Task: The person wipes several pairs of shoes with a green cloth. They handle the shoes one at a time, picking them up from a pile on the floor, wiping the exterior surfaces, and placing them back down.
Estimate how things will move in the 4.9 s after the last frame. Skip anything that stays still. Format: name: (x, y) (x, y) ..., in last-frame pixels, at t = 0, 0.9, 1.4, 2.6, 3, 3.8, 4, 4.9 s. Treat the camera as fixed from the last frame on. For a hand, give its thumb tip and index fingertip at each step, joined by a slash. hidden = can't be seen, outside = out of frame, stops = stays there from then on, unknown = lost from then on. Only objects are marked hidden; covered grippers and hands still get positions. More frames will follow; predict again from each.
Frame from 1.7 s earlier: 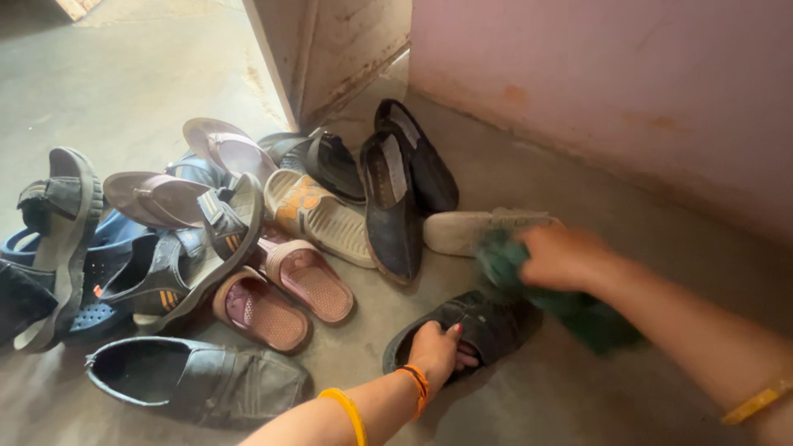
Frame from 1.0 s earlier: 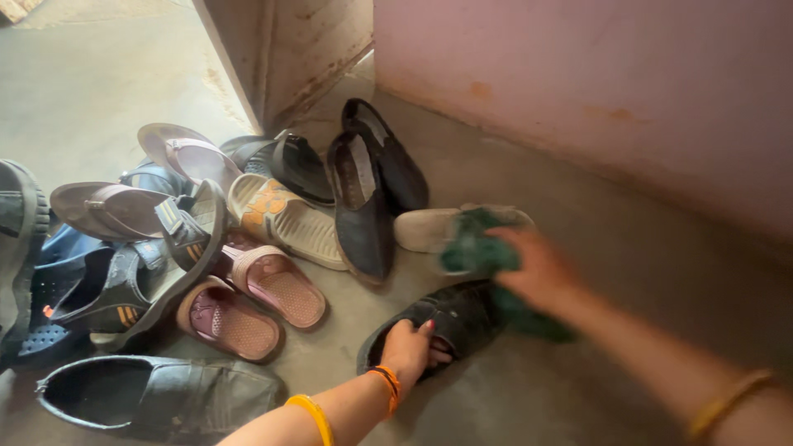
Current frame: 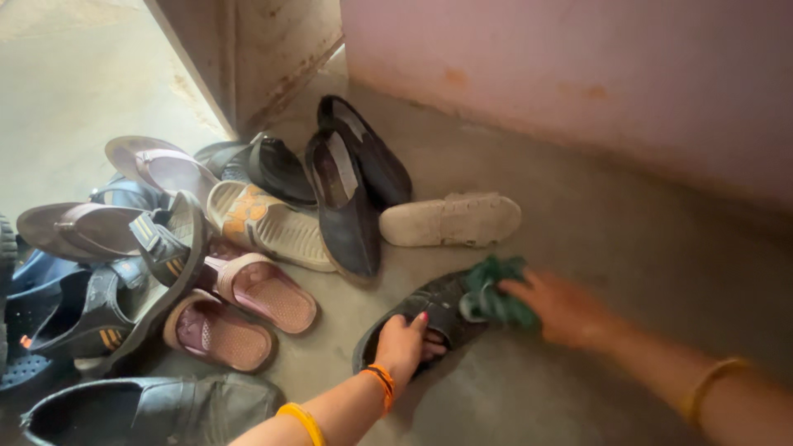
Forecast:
green cloth: (499, 295) (478, 217) (508, 314) (497, 299) (556, 200) (611, 70) (480, 302) (578, 31)
black leather loafer: (431, 322) (460, 327) (445, 325) (470, 338) (466, 273) (444, 307) (435, 309) (447, 310)
left hand: (422, 314)/(426, 326) (450, 303)/(441, 316) (439, 284)/(438, 300) (468, 318)/(458, 323) (479, 302)/(480, 283) (417, 341)/(430, 263) stops
right hand: (544, 326)/(498, 281) (490, 218)/(483, 179) (535, 342)/(516, 303) (522, 344)/(500, 286) (575, 207)/(590, 168) (626, 151)/(671, 65) (537, 327)/(496, 287) (584, 105)/(629, 52)

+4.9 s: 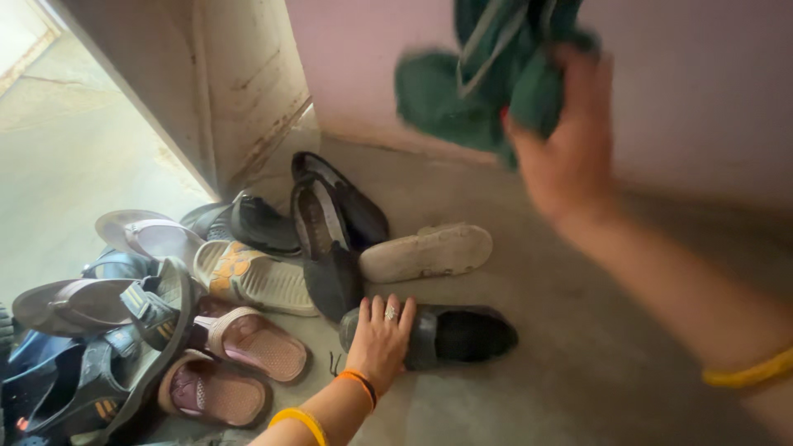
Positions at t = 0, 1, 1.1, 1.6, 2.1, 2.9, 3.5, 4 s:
green cloth: (489, 77) (437, 69) (454, 70) (498, 80) (486, 114) (462, 291) (532, 256) (517, 239)
black leather loafer: (429, 334) (428, 329) (429, 330) (430, 327) (429, 325) (408, 346) (413, 323) (483, 331)
left hand: (401, 366)/(406, 295) (396, 341)/(404, 297) (396, 340)/(405, 296) (397, 341)/(406, 292) (393, 335)/(401, 290) (440, 338)/(428, 286) (441, 355)/(437, 349) (489, 270)/(479, 282)
right hand: (508, 137)/(534, 90) (495, 89)/(514, 36) (488, 126)/(526, 72) (528, 118)/(536, 69) (538, 128)/(546, 81) (455, 357)/(451, 298) (557, 247)/(547, 187) (547, 287)/(527, 230)

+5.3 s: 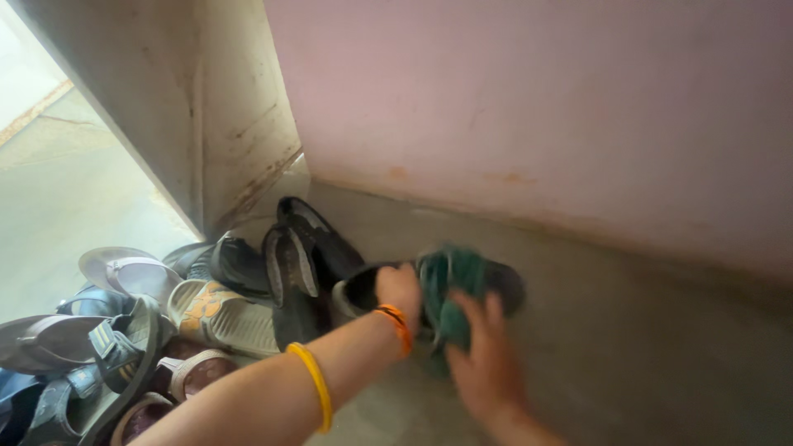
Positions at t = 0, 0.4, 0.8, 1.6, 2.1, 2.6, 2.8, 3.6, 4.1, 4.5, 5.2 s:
green cloth: (449, 297) (494, 333) (478, 251) (461, 316) (474, 309) (495, 304) (437, 353) outside hidden hidden hidden
black leather loafer: (428, 292) (418, 340) (434, 369) (423, 358) (426, 362) (429, 363) (402, 353) (432, 359) (537, 325) (566, 309) (581, 276)
left hand: (410, 269)/(413, 281) (395, 310)/(405, 325) (440, 323)/(430, 317) (427, 327)/(425, 334) (439, 358)/(425, 356) (436, 359)/(423, 354) (429, 368)/(418, 361) (436, 354)/(420, 355) (507, 324)/(515, 334) (559, 316)/(555, 314) (555, 294)/(555, 277)
right hand: (457, 355)/(464, 301) (510, 282)/(511, 270) (512, 239)/(506, 229) (465, 326)/(484, 297) (488, 334)/(501, 292) (515, 333)/(511, 297) (461, 376)/(450, 336) (460, 443)/(463, 403) (544, 357)/(548, 348) (566, 343)/(575, 320) (578, 306)/(581, 289)

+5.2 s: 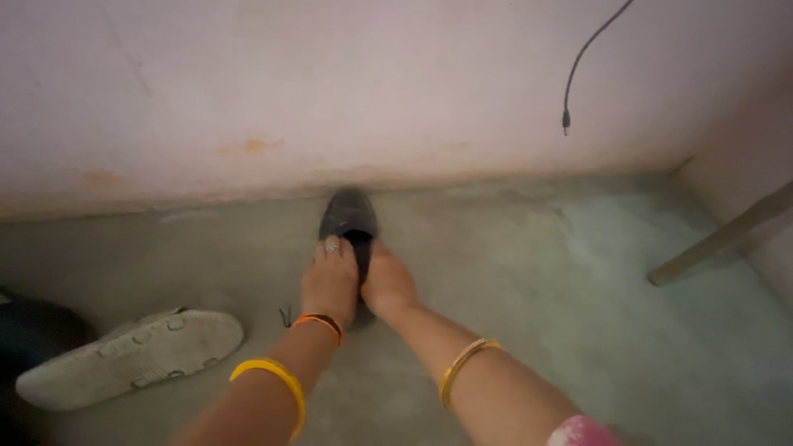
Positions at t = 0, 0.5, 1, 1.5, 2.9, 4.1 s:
black leather loafer: (349, 245) (325, 308) (325, 308) (325, 308) (325, 308) hidden
left hand: (343, 269)/(341, 248) (228, 381)/(235, 360) outside outside unknown
right hand: (368, 273)/(370, 253) (242, 409)/(239, 365) outside outside unknown

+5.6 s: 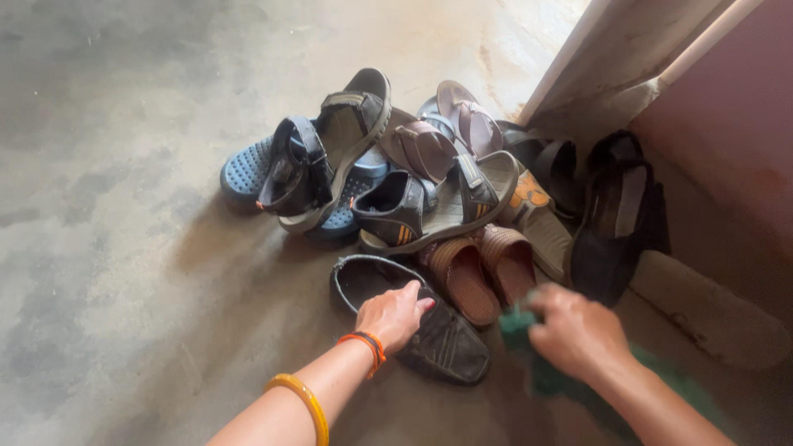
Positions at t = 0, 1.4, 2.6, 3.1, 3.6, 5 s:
green cloth: (558, 365) (459, 405) (464, 351) (472, 294) (517, 286) (462, 337)
black leather loafer: (411, 320) (420, 319) (411, 315) (407, 314) (411, 336) (392, 330)
left hand: (430, 300)/(413, 298) (440, 298)/(416, 301) (441, 278)/(426, 299) (430, 288)/(417, 304) (424, 323)/(403, 341) (389, 338)/(378, 322)
right hand: (544, 332)/(524, 314) (469, 394)/(447, 358) (456, 368)/(455, 304) (482, 338)/(477, 278) (517, 312)/(516, 248) (474, 351)/(448, 321)

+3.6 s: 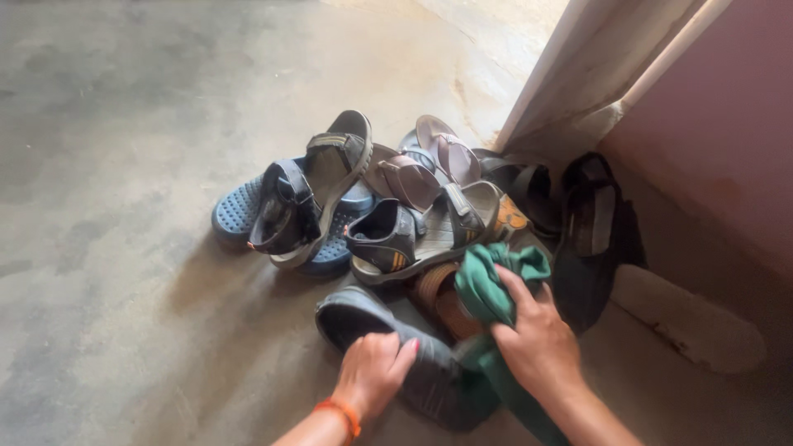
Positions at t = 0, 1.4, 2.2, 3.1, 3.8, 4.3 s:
green cloth: (498, 304) (451, 355) (473, 392) (577, 363) (396, 289) (533, 349)
black leather loafer: (403, 357) (387, 352) (394, 361) (415, 328) (390, 353) (408, 361)
left hand: (415, 344)/(396, 363) (382, 360)/(372, 345) (398, 338)/(379, 357) (446, 359)/(429, 361) (380, 379)/(380, 324) (411, 416)/(386, 317)
right hand: (500, 329)/(496, 267) (462, 369)/(437, 340) (495, 409)/(468, 383) (549, 389)/(547, 343) (417, 318)/(389, 288) (538, 349)/(532, 324)

